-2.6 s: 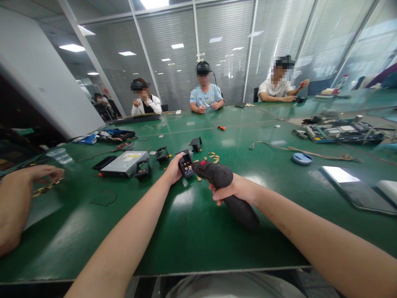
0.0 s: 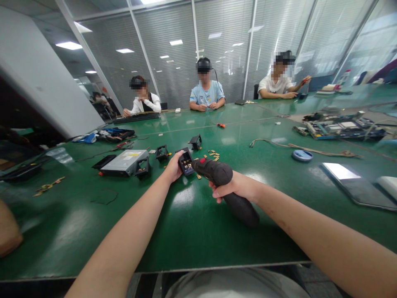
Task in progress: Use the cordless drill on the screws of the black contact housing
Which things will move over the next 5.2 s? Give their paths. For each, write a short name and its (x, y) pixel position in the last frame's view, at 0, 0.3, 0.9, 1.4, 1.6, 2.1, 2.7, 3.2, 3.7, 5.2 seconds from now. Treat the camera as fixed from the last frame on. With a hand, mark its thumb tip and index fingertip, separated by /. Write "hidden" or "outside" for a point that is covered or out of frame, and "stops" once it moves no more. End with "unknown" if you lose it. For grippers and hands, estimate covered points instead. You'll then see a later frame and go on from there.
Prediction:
left hand: (183, 151)/(188, 153) (184, 151)/(188, 153) (184, 151)/(188, 153) (184, 151)/(188, 153) (184, 151)/(188, 153) (184, 152)/(187, 153) (186, 157)/(184, 154) stops

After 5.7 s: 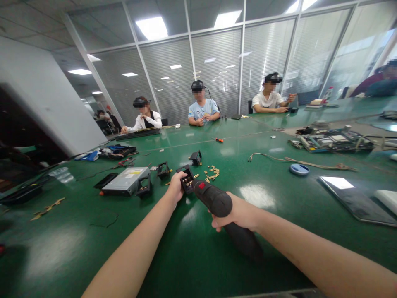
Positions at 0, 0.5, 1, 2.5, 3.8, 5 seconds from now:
black cordless drill with red switch: (222, 209) (224, 204) (225, 204) (222, 202) (226, 201) (227, 201)
right hand: (211, 231)/(213, 217) (213, 227)/(215, 214) (213, 227)/(215, 213) (216, 230)/(214, 219) (219, 226)/(214, 217) (220, 229)/(212, 215)

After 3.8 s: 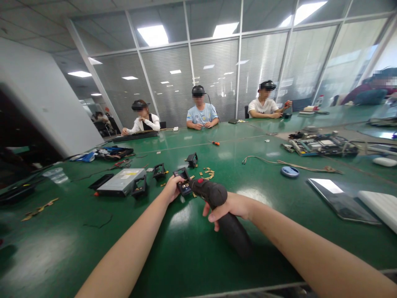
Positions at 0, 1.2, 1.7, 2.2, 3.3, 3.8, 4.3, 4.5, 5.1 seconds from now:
right hand: (209, 224)/(206, 215) (210, 226)/(204, 214) (212, 224)/(208, 217) (213, 223)/(210, 217) (211, 225)/(211, 219) (212, 224)/(210, 215) (218, 218)/(214, 210) stops

